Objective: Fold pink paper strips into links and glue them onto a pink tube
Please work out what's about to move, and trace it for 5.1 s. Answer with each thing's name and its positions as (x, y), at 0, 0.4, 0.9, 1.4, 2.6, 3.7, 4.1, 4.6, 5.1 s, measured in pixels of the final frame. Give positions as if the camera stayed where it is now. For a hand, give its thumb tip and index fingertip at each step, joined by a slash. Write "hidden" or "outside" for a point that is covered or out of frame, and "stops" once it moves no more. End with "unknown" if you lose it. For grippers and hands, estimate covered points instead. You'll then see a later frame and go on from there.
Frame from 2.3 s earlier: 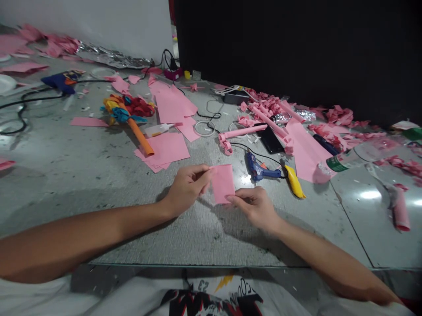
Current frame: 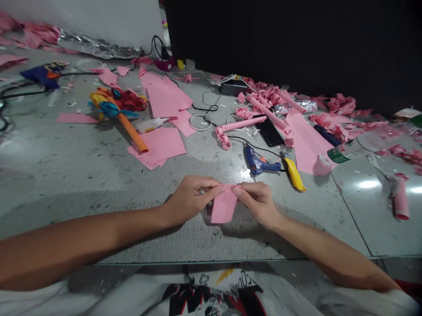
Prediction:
small pink paper piece: (224, 204) (224, 203) (224, 195) (221, 185) (219, 179) (223, 209) (211, 183) (215, 183) (224, 182)
left hand: (225, 187)/(226, 196) (223, 187)/(223, 197) (221, 179)/(218, 193) (215, 170)/(209, 187) (211, 164)/(209, 178) (226, 185)/(224, 193) (208, 159)/(207, 165) (214, 167)/(213, 173) (222, 173)/(218, 169)
right hand: (233, 188)/(240, 206) (232, 190)/(236, 205) (227, 191)/(239, 205) (224, 191)/(239, 206) (227, 189)/(228, 202) (223, 194)/(231, 209) (226, 191)/(227, 205) (234, 180)/(232, 183) (228, 185)/(229, 190)

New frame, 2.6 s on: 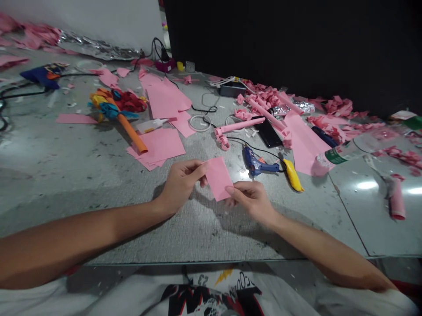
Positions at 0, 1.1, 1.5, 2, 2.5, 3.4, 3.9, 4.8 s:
small pink paper piece: (218, 179) (222, 209) (210, 183) (214, 183) (223, 182) (229, 173) (225, 176) (229, 192)
left hand: (210, 164)/(208, 178) (225, 186)/(222, 193) (207, 160)/(206, 166) (213, 168)/(212, 174) (221, 174)/(217, 170) (224, 180)/(219, 181) (214, 178)/(212, 183) (226, 196)/(220, 195)
right hand: (226, 189)/(227, 203) (222, 195)/(230, 209) (225, 192)/(226, 205) (233, 181)/(231, 183) (227, 185)/(228, 191) (236, 178)/(233, 178) (242, 184)/(237, 175) (231, 195)/(224, 190)

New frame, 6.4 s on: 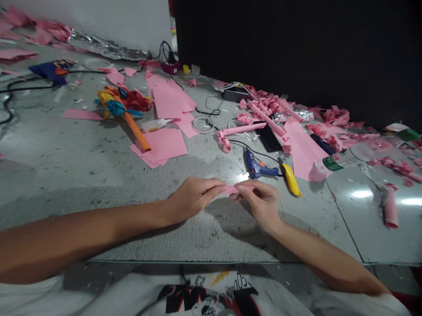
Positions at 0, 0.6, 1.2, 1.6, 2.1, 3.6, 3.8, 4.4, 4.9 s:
left hand: (223, 188)/(225, 193) (231, 193)/(227, 200) (228, 193)/(228, 200) (226, 192)/(226, 200) (223, 190)/(222, 198) (222, 196)/(214, 202) (222, 196)/(215, 202) (220, 194)/(214, 200) (222, 198)/(213, 204)
right hand: (236, 186)/(234, 189) (233, 188)/(232, 193) (235, 186)/(233, 193) (234, 187)/(231, 190) (234, 188)/(231, 195) (227, 197)/(228, 207) (227, 198)/(228, 206) (231, 197)/(231, 208) (232, 199)/(231, 209)

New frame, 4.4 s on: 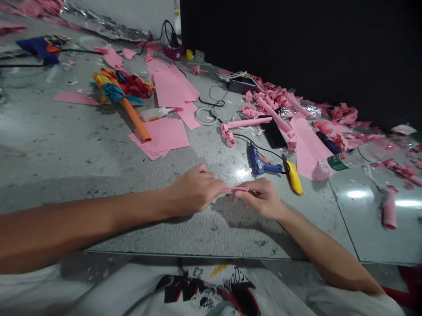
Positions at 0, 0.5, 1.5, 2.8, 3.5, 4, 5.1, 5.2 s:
small pink paper piece: (229, 190) (229, 194) (230, 187) (230, 177) (230, 177) (238, 171) (240, 193) (240, 195)
left hand: (222, 189)/(215, 195) (224, 193)/(214, 199) (226, 187)/(215, 194) (220, 173)/(214, 183) (222, 177)/(214, 184) (225, 173)/(215, 186) (228, 189)/(220, 197) (229, 196)/(219, 202)
right hand: (234, 193)/(233, 204) (234, 195)/(233, 204) (241, 188)/(237, 197) (241, 179)/(237, 189) (239, 176)/(236, 189) (235, 188)/(231, 183) (229, 199)/(229, 204) (229, 198)/(233, 209)

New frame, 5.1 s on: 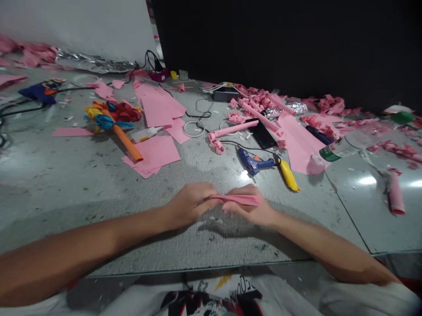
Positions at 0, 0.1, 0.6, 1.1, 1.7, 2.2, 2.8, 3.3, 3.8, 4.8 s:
small pink paper piece: (232, 199) (232, 201) (223, 191) (221, 188) (221, 201) (224, 194) (222, 190) (221, 190) (221, 191) (220, 197)
left hand: (220, 198)/(213, 206) (221, 204)/(213, 212) (213, 195)/(202, 205) (209, 191)/(197, 202) (215, 203)/(199, 210) (215, 198)/(220, 189) (214, 193)/(220, 184) (213, 194)/(220, 185) (214, 195)/(220, 184) (214, 198)/(212, 201)
right hand: (220, 208)/(223, 211) (221, 206)/(227, 217) (231, 190)/(233, 202) (235, 190)/(232, 202) (223, 207)/(231, 216) (226, 195)/(231, 208) (228, 189)/(227, 197) (223, 200)/(220, 186) (224, 199)/(220, 187) (226, 202)/(221, 202)

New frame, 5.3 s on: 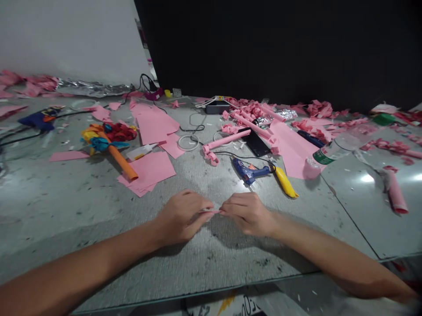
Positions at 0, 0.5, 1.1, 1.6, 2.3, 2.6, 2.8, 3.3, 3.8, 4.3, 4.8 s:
small pink paper piece: (216, 212) (216, 208) (217, 202) (214, 203) (218, 201) (219, 200) (219, 198) (216, 207) (214, 203) (215, 198) (213, 198)
left hand: (209, 211)/(211, 213) (207, 208)/(209, 212) (204, 199)/(203, 210) (203, 199)/(203, 206) (205, 206)/(211, 206) (207, 204)/(211, 203) (209, 203)/(212, 201) (203, 198)/(207, 199) (205, 198)/(206, 200) (207, 203)/(209, 203) (207, 203)/(207, 207)
right hand: (224, 212)/(221, 217) (228, 208)/(224, 210) (229, 199)/(230, 209) (229, 201)/(229, 210) (228, 200)/(230, 214) (230, 199)/(225, 199) (225, 207)/(219, 192) (229, 205)/(220, 182) (230, 205)/(224, 210) (229, 198)/(224, 203) (225, 200)/(222, 201)

